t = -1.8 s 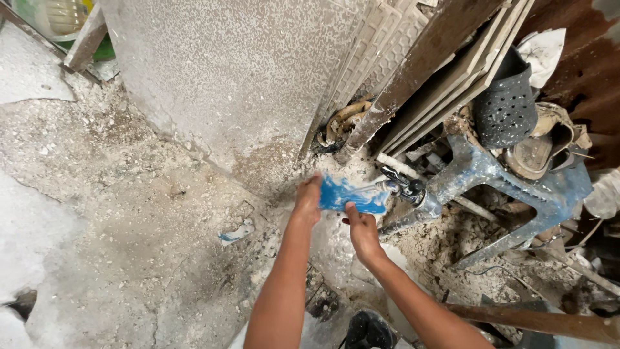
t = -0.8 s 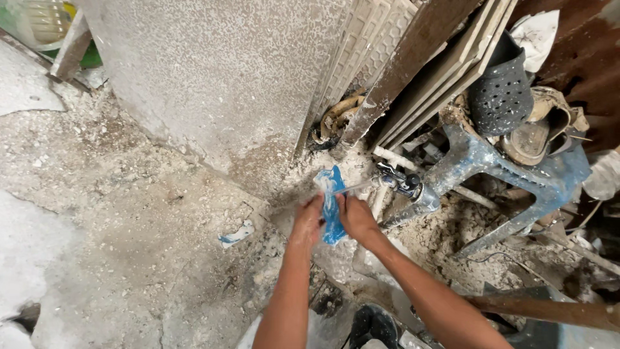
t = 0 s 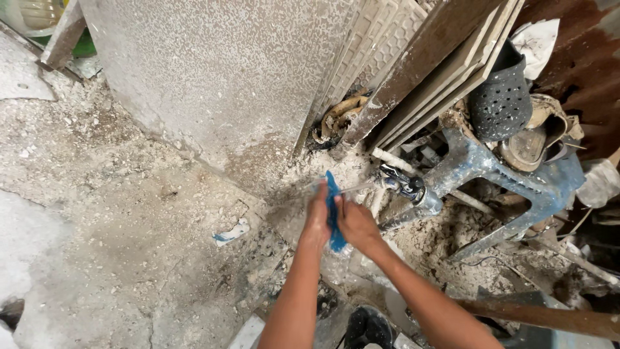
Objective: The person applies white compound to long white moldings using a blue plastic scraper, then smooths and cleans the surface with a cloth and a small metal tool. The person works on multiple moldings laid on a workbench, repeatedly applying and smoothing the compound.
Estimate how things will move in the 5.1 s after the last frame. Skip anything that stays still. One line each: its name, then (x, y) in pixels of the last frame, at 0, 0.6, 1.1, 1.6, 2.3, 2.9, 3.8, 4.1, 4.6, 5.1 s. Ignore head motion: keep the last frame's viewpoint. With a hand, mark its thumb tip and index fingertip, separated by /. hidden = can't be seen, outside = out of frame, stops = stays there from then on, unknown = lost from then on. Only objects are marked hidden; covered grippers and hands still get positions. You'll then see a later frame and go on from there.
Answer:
large blue plastic scraper: (333, 210) (318, 194) (324, 193) (329, 219) (347, 244) (345, 240) (308, 244) (324, 256) (334, 214) (339, 209)
small gray-blue scraper: (231, 233) (231, 233) (231, 233) (231, 233) (231, 233) (231, 233) (236, 232) (237, 231) (297, 205) (309, 198)
left hand: (326, 183)/(333, 189) (312, 178)/(313, 174) (309, 179)/(316, 177) (323, 184)/(315, 172) (338, 194)/(333, 177) (331, 184)/(340, 178) (241, 242)/(227, 224) (233, 246)/(228, 233) (305, 208)/(305, 200) (306, 188)/(319, 189)
right hand: (339, 197)/(343, 208) (316, 203)/(328, 189) (306, 194)/(340, 165) (327, 197)/(328, 201) (343, 187)/(327, 193) (337, 182)/(327, 181) (321, 216)/(323, 215) (334, 220)/(326, 221) (346, 191)/(351, 181) (342, 183)/(339, 171)

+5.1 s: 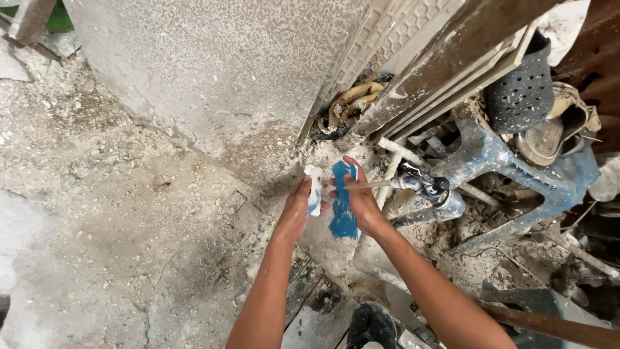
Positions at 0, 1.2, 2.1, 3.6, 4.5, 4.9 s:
large blue plastic scraper: (343, 201) (334, 208) (324, 183) (354, 211) (337, 213) (341, 197)
small gray-blue scraper: (313, 191) (309, 175) hidden hidden (328, 168) hidden
left hand: (308, 178)/(321, 179) (278, 185)/(313, 167) (304, 181)/(320, 182) (346, 186)/(330, 167) (321, 152)/(313, 153) (323, 169)/(308, 151)
right hand: (347, 174)/(343, 161) (326, 220)/(322, 192) (327, 197)/(327, 176) (358, 181)/(336, 183) (338, 190)/(331, 187) (348, 182)/(339, 173)

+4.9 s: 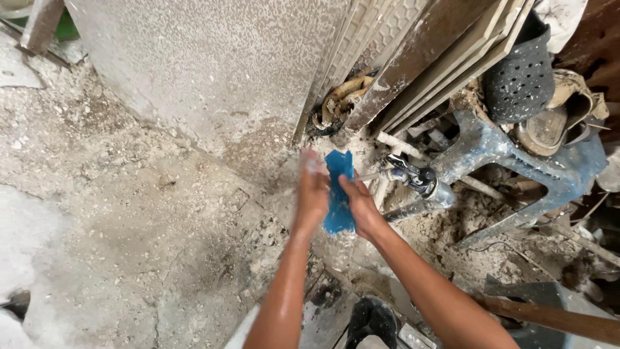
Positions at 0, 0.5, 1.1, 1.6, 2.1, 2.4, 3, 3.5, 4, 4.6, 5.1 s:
large blue plastic scraper: (339, 192) (329, 212) (342, 189) (350, 165) (345, 194) (343, 189) (348, 192) (315, 217) hidden hidden hidden
small gray-blue scraper: hidden hidden hidden hidden (316, 199) (328, 186) (354, 157) (325, 203) hidden hidden hidden
left hand: (319, 163)/(305, 147) (324, 161)/(317, 148) (333, 173)/(329, 150) (329, 180)/(328, 164) (285, 173)/(314, 158) (330, 161)/(327, 138) (330, 144)/(324, 128) (424, 196)/(409, 208) unknown
right hand: (345, 176)/(337, 168) (346, 178)/(331, 175) (352, 179)/(332, 177) (347, 176)/(339, 162) (343, 179)/(345, 165) (341, 172)/(330, 170) (349, 167)/(349, 160) (386, 207)/(361, 193) unknown

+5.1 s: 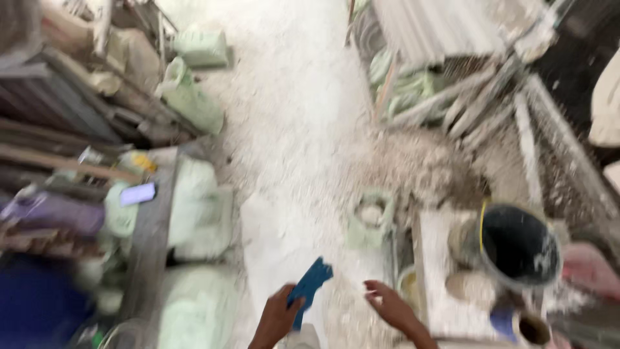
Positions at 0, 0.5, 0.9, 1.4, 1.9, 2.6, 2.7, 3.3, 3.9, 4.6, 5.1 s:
large blue plastic scraper: (308, 288) (326, 157) (331, 77) (299, 25) outside outside outside outside outside stops
left hand: (300, 300)/(297, 293) (314, 145)/(319, 147) (321, 58)/(327, 60) (293, 15)/(292, 23) outside outside outside outside outside outside outside
right hand: (363, 291)/(364, 282) (351, 147)/(348, 152) (351, 69)/(350, 75) (347, 15)/(346, 26) outside outside outside outside outside outside outside

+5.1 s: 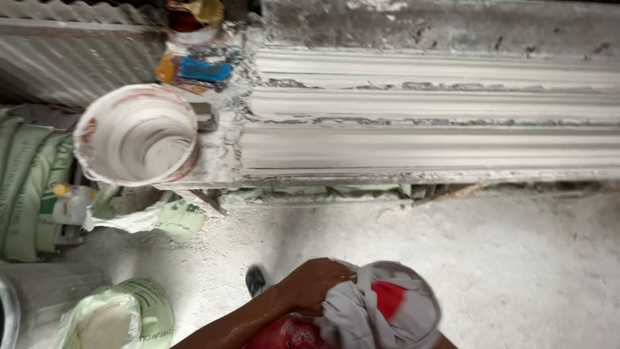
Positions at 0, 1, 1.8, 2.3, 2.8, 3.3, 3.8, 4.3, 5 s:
white cloth: (376, 308) (289, 260) (284, 35) outside outside outside outside outside hidden
small metal tool with purple handle: (215, 85) (215, 85) (215, 85) (215, 85) (215, 85) (215, 85) (221, 91) (297, 139) (250, 135)
left hand: (348, 304)/(353, 293) (270, 282)/(277, 273) (324, 17)/(328, 15) unknown
right hand: (374, 296)/(350, 304) (247, 290)/(269, 293) (309, 153)/(326, 123) unknown

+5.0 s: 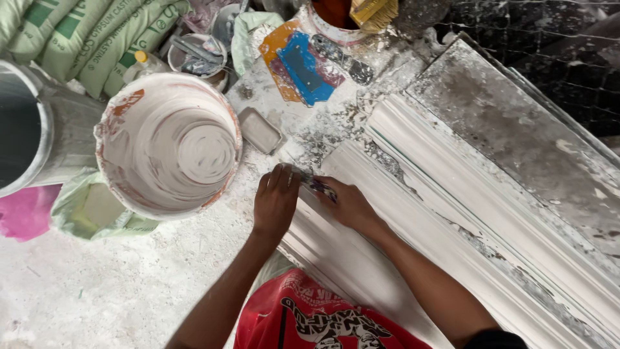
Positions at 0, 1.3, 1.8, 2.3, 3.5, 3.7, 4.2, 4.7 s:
small metal tool with purple handle: (312, 183) (343, 223) (328, 195) (362, 228) (438, 293) (465, 309) (505, 340) outside
left hand: (296, 188)/(292, 172) (320, 225)/(334, 217) (318, 192)/(333, 194) (350, 217)/(359, 217) (427, 284)/(432, 281) (458, 306)/(461, 305) (498, 332)/(505, 332) outside
right hand: (319, 197)/(320, 181) (365, 297)/(384, 288) (360, 302)/(397, 299) (360, 326)/(395, 337) (381, 348)/outside outside outside outside

